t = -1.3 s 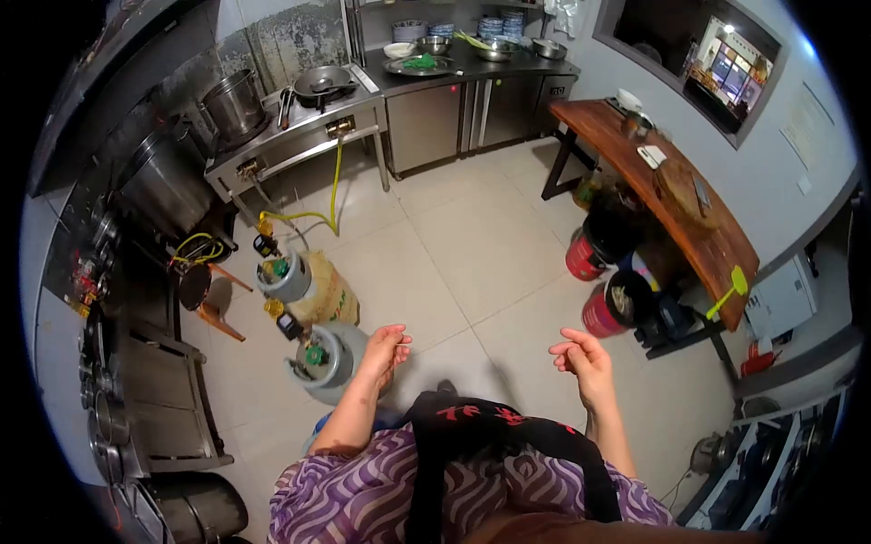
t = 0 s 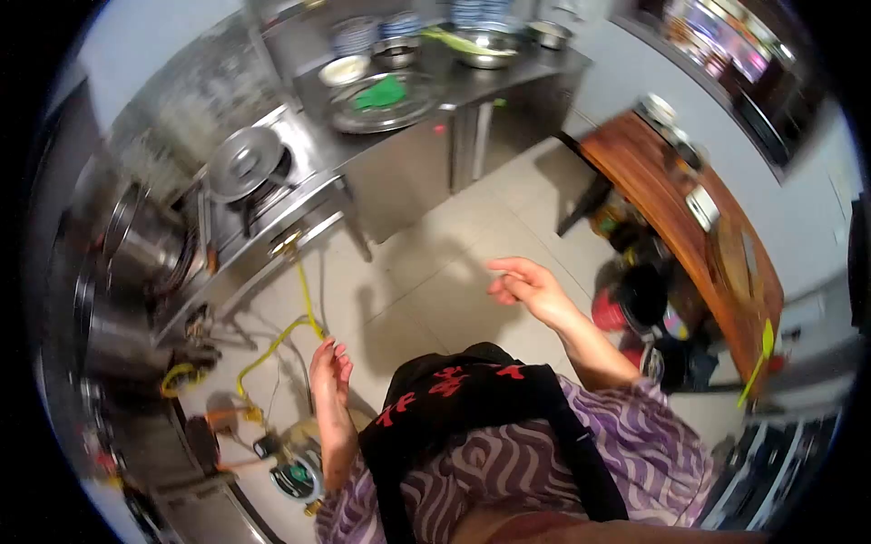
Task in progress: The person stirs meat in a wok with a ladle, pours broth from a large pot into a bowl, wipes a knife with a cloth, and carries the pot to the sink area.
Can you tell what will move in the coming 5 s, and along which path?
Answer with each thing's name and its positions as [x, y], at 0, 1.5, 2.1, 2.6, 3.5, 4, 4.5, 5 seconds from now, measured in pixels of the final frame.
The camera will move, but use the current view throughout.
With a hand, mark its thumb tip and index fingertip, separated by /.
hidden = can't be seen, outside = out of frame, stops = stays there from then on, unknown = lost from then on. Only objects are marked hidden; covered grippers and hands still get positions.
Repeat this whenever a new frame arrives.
left hand: [328, 348]/[331, 340] [306, 391]/[308, 385] [337, 319]/[344, 316] [331, 315]/[336, 313] [371, 290]/[369, 289] [394, 114]/[395, 113] [392, 94]/[387, 87] [390, 98]/[384, 86]
right hand: [505, 281]/[490, 267] [399, 290]/[386, 286] [470, 270]/[453, 261] [458, 243]/[444, 238] [475, 199]/[462, 199] [475, 130]/[466, 129] [497, 103]/[492, 104] [485, 95]/[481, 95]

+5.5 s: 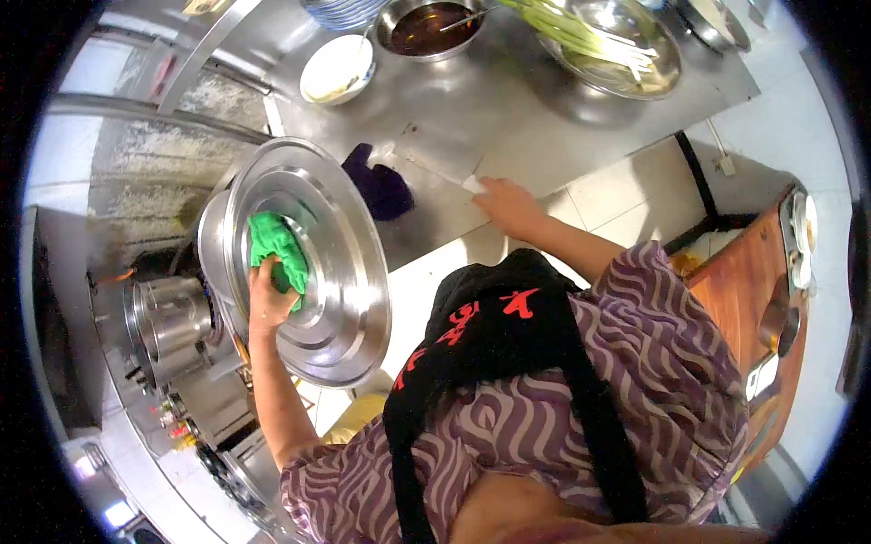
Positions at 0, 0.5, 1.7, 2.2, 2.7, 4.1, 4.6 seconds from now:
large steel lid with green cloth on its handle: [302, 262] [281, 279] [348, 220] [340, 219] stops
purple cloth: [378, 184] [378, 184] [451, 181] [381, 269] [401, 272] [679, 366] [681, 269]
cleaver with white handle: [438, 163] [478, 132] [478, 132] [496, 148] [513, 163] [704, 357] [725, 290]
left hand: [293, 287]/[278, 256] [270, 308]/[253, 280] [342, 231]/[338, 209] [357, 231]/[371, 237] [371, 251]/[404, 244] [727, 367]/[722, 387] [707, 271]/[699, 273]
right hand: [493, 208]/[479, 199] [406, 202]/[386, 185] [453, 184]/[452, 185] [490, 152]/[488, 127] [530, 222]/[529, 196] [689, 404]/[676, 401] [726, 310]/[720, 309]

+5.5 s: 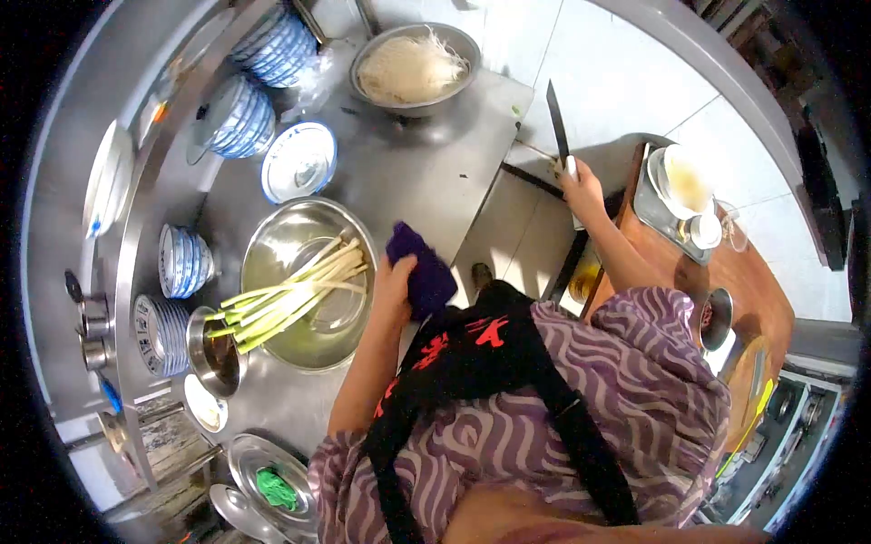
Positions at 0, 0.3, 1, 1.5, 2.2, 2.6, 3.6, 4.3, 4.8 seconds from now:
purple cloth: [423, 271] [432, 198] [498, 153] [440, 262] [401, 288] [394, 289] [406, 288] [399, 281] [396, 282]
cleaver with white handle: [559, 133] [579, 147] [576, 144] [435, 175] [408, 166] stops
round glass lid: [211, 120] [211, 120] [211, 120] [211, 120] [211, 120] [208, 137] [213, 107] [406, 58] [411, 60]
left hand: [410, 258]/[405, 241] [442, 203]/[420, 191] [508, 175]/[511, 156] [447, 290]/[440, 265] [407, 300]/[383, 289] [395, 297]/[368, 282] [408, 292]/[382, 282] [405, 293]/[380, 288] [405, 293]/[378, 291]
right hand: [565, 175]/[572, 159] [581, 185]/[582, 177] [581, 189]/[585, 173] [486, 185]/[463, 174] [255, 137]/[238, 144] [184, 124]/[177, 112] [179, 141]/[173, 133] [389, 50]/[379, 48] [406, 53]/[403, 51]

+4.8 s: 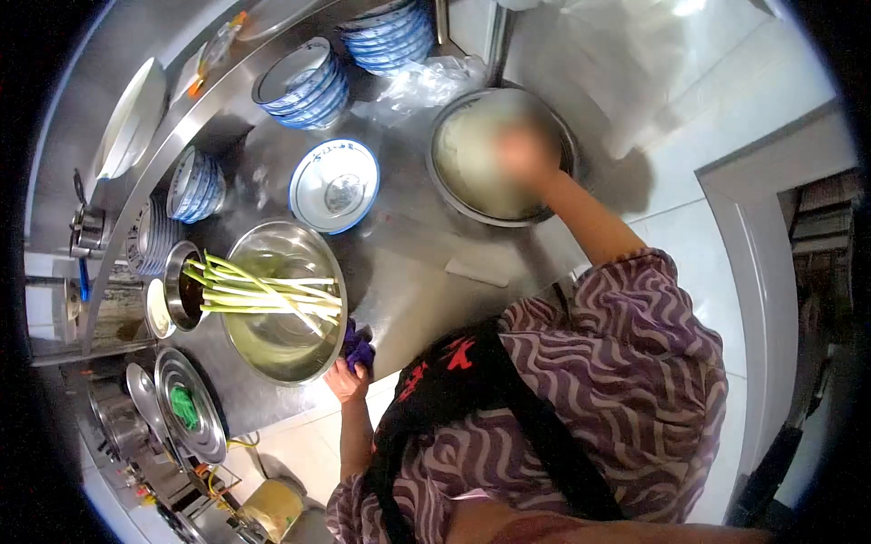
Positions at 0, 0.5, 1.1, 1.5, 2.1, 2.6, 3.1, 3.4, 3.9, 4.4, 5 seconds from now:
purple cloth: [357, 348] [347, 371] [306, 496] [341, 513] [430, 515] outside outside outside hidden hidden hidden
round glass lid: [501, 154] [479, 175] hidden hidden hidden hidden [372, 533] [372, 533] [372, 533] [372, 533] hidden
left hand: [358, 363]/[338, 346] [357, 379]/[337, 368] [313, 493]/[311, 491] [335, 523]/[335, 513] [438, 524]/[431, 521] outside outside outside outside outside outside
right hand: [499, 144]/[500, 136] [492, 164]/[487, 143] [241, 428]/[234, 424] [239, 475]/[239, 479] outside outside outside outside outside outside outside

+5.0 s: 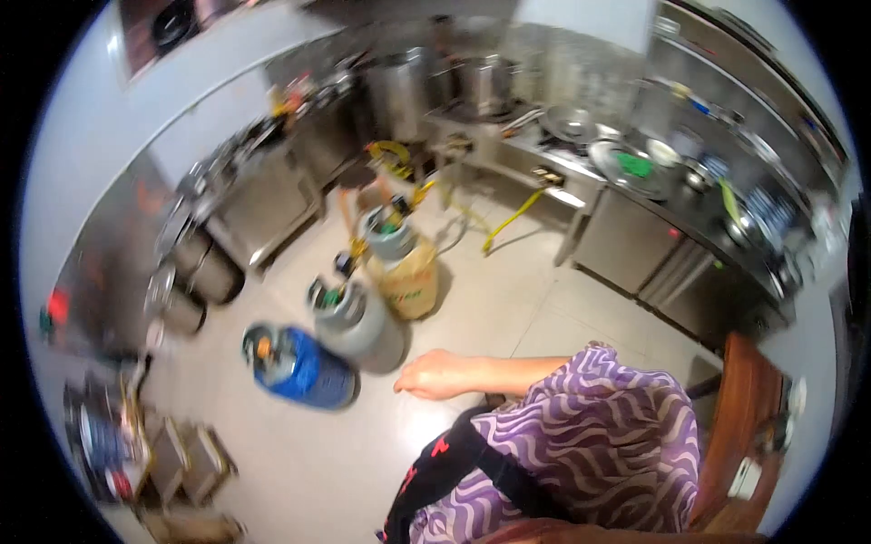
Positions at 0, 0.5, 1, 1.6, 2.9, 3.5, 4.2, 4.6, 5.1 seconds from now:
purple cloth: hidden outside outside [226, 480] [137, 358] [113, 412] [96, 427] stops
left hand: [380, 471]/[398, 465] outside outside [163, 461]/[168, 454] [93, 339]/[95, 332] [69, 374]/[70, 374] unknown
right hand: [413, 392]/[400, 391] [289, 449]/[284, 451] [186, 455]/[184, 460] [143, 393]/[142, 394] [105, 303]/[105, 305] [81, 341]/[81, 344] [64, 361]/[64, 364] [58, 378]/[57, 381] [58, 378]/[57, 381]

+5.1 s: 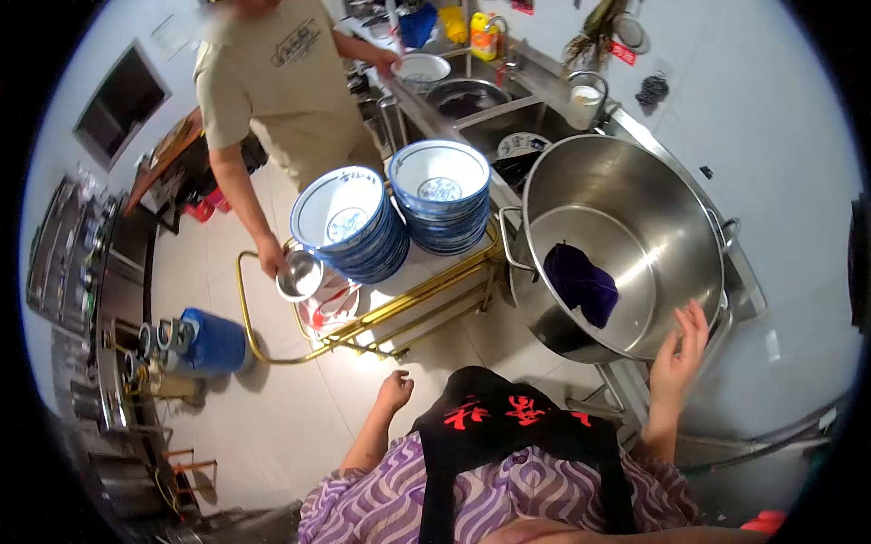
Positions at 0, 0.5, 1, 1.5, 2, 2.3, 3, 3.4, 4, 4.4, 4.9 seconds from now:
left hand: [412, 381]/[405, 373] [382, 409]/[378, 406] [402, 389]/[400, 388] [398, 385]/[397, 382] [392, 388]/[391, 387] [451, 335]/[452, 335] [485, 127]/[473, 142] [516, 140]/[501, 147] [527, 145]/[518, 143] [566, 184]/[558, 166] [577, 165]/[569, 150]
right hand: [678, 332]/[680, 312] [652, 339]/[654, 319] [652, 347]/[651, 325] [648, 349]/[644, 330] [648, 351]/[644, 333] [643, 351]/[644, 334] [646, 361]/[641, 351] stops

